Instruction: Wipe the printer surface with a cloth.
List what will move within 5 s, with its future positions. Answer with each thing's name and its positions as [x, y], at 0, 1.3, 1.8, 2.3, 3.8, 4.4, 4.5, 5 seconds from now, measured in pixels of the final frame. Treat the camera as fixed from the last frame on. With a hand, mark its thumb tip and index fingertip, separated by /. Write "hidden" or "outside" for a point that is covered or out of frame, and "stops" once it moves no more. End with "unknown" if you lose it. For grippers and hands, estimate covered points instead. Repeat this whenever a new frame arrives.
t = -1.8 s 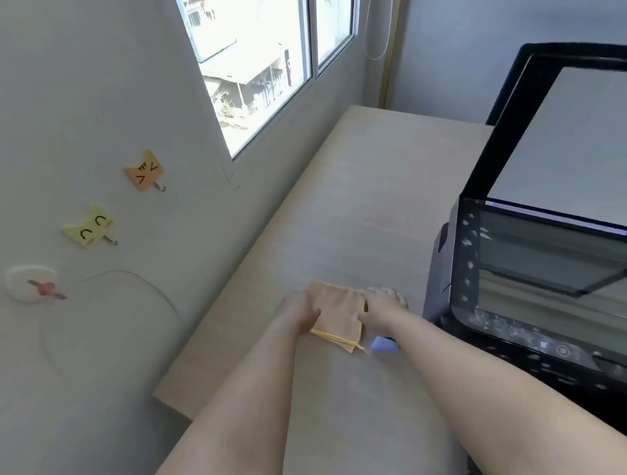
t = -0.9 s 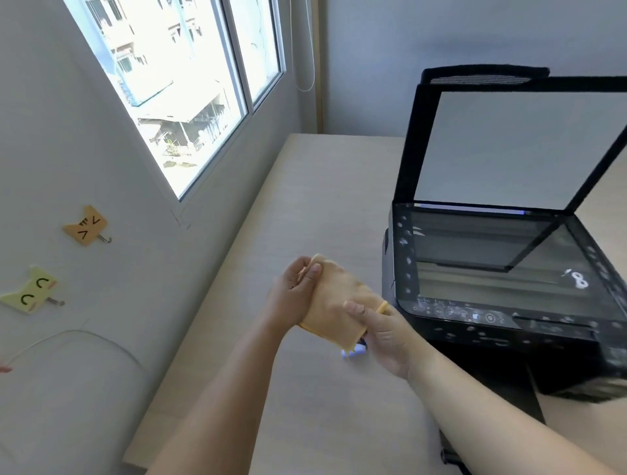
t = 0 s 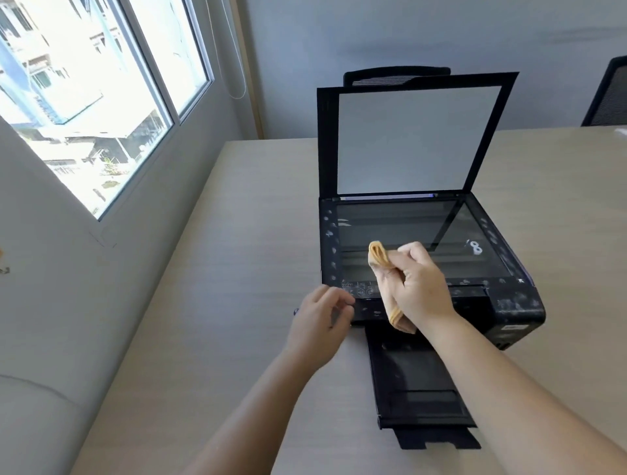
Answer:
orange cleaning cloth: [386, 284] [418, 292] [417, 289] [363, 292] [400, 295] [430, 301] [430, 302] [339, 286]
left hand: [349, 307]/[352, 304] [319, 256]/[323, 257] [316, 258]/[321, 259] [319, 259]/[321, 261] [322, 245]/[318, 235] [322, 245]/[319, 235] [323, 245]/[320, 236] [292, 230]/[320, 234]
right hand: [383, 260]/[377, 257] [414, 286]/[420, 281] [405, 282]/[409, 284] [349, 282]/[346, 284] [392, 278]/[408, 291] [431, 284]/[442, 298] [432, 286]/[444, 300] [338, 272]/[327, 277]

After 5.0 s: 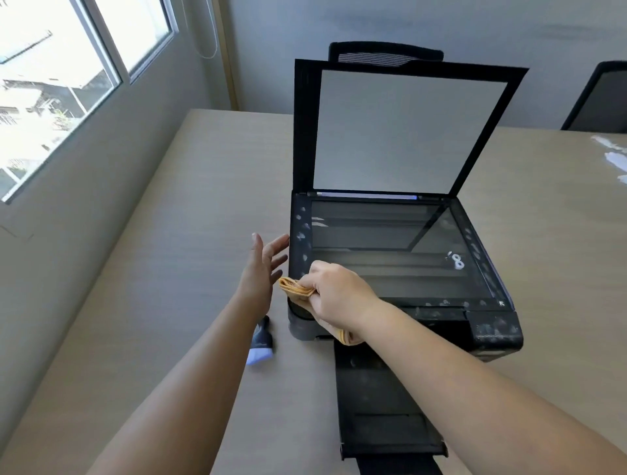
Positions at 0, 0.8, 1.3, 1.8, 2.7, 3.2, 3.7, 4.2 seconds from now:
orange cleaning cloth: [308, 303] [305, 209] [323, 213] [312, 212] [311, 319] [439, 329] [434, 323] [431, 318]
left hand: [257, 232]/[291, 236] [279, 216]/[293, 217] [279, 214]/[293, 218] [278, 215]/[289, 219] [257, 223]/[291, 219] [381, 318]/[378, 273] [395, 323]/[389, 274] [406, 327]/[391, 265]
right hand: [307, 287]/[295, 291] [295, 194]/[298, 202] [330, 200]/[327, 202] [315, 198]/[315, 198] [301, 297]/[292, 299] [441, 311]/[433, 309] [442, 314]/[431, 310] [439, 313]/[434, 306]

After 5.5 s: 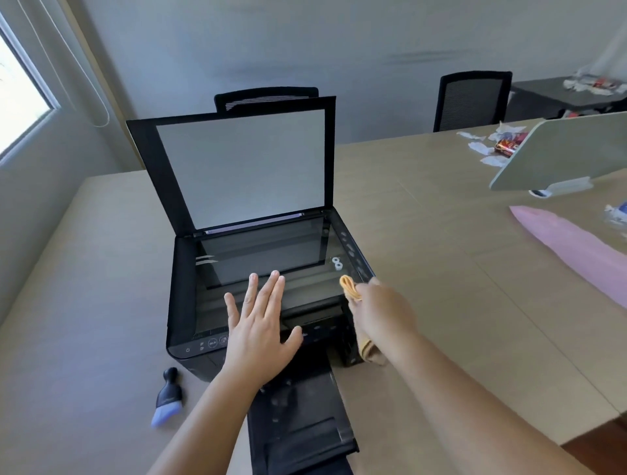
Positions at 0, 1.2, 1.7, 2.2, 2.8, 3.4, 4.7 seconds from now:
orange cleaning cloth: [357, 315] [349, 337] [345, 323] [366, 284] [337, 227] [335, 224] [315, 312]
left hand: [299, 323]/[278, 273] [334, 351]/[326, 308] [327, 320]/[323, 275] [351, 281]/[332, 252] [345, 288]/[326, 263] [347, 288]/[328, 261] [308, 330]/[293, 295]
right hand: [355, 296]/[360, 301] [358, 337]/[353, 337] [343, 318]/[339, 308] [365, 263]/[359, 262] [343, 218]/[337, 223] [339, 215]/[336, 221] [319, 307]/[312, 302]

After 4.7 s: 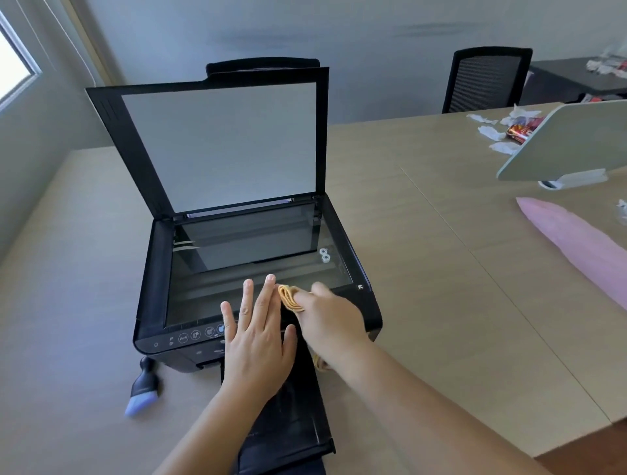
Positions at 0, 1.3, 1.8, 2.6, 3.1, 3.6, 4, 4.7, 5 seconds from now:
orange cleaning cloth: [296, 309] [243, 333] [247, 339] [125, 350] [181, 338] [183, 388] [269, 344] [297, 333] [265, 341]
left hand: [288, 327]/[274, 288] [188, 375]/[141, 324] [170, 390]/[140, 324] [139, 369]/[147, 345] [126, 329]/[138, 319] [145, 328]/[145, 308] [168, 315]/[181, 303] [177, 311]/[188, 300] [177, 311]/[186, 300]
right hand: [300, 303]/[294, 297] [241, 317]/[244, 319] [236, 316]/[250, 323] [131, 350]/[128, 336] [178, 335]/[190, 330] [198, 371]/[208, 374] [256, 346]/[264, 338] [299, 316]/[309, 316] [271, 331]/[267, 322]

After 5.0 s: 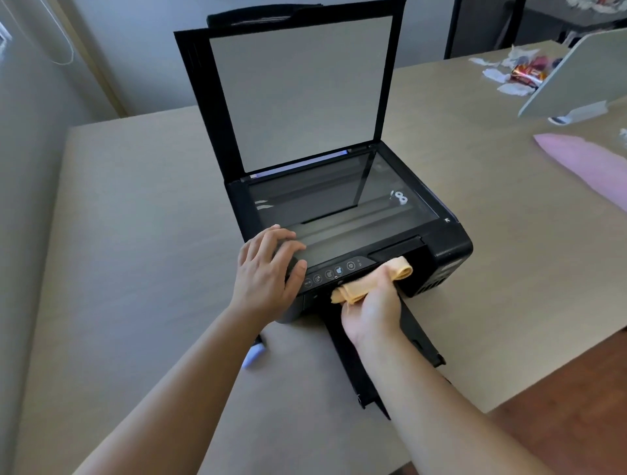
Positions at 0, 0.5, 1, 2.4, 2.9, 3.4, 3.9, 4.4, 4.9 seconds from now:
orange cleaning cloth: [370, 281] [357, 287] [363, 285] [498, 263] [399, 275] [393, 277] [452, 245] [441, 289] [447, 292]
left hand: [299, 259]/[298, 250] [289, 254]/[290, 245] [278, 260]/[279, 249] [327, 276]/[333, 271] [339, 284]/[344, 277] [355, 302]/[355, 289] [402, 310]/[402, 276] stops
right hand: [379, 270]/[365, 265] [370, 269]/[350, 263] [377, 267]/[364, 262] [518, 254]/[504, 242] [411, 312]/[406, 324] [429, 318]/[416, 308] [454, 277]/[448, 248] [445, 276]/[442, 295] [446, 291]/[441, 289]

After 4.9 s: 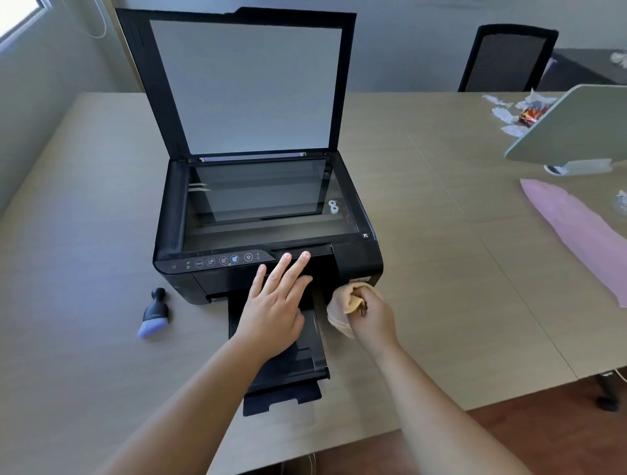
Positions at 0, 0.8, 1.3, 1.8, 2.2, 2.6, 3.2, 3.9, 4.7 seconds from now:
orange cleaning cloth: [347, 306] [361, 301] [359, 243] [363, 238] [252, 243] [172, 277] [181, 275] [178, 275] [157, 226]
left hand: [293, 312]/[305, 282] [291, 312]/[302, 284] [291, 313]/[302, 284] [285, 310]/[297, 280] [194, 299]/[175, 265] [100, 289]/[85, 254] [119, 255]/[129, 237] [151, 224]/[157, 214] [132, 206]/[149, 203]
right hand: [348, 305]/[341, 300] [371, 287]/[364, 285] [351, 256]/[345, 240] [353, 250]/[353, 234] [247, 267]/[240, 242] [172, 305]/[161, 300] [185, 317]/[191, 293] [175, 317]/[178, 303] [142, 240]/[161, 228]

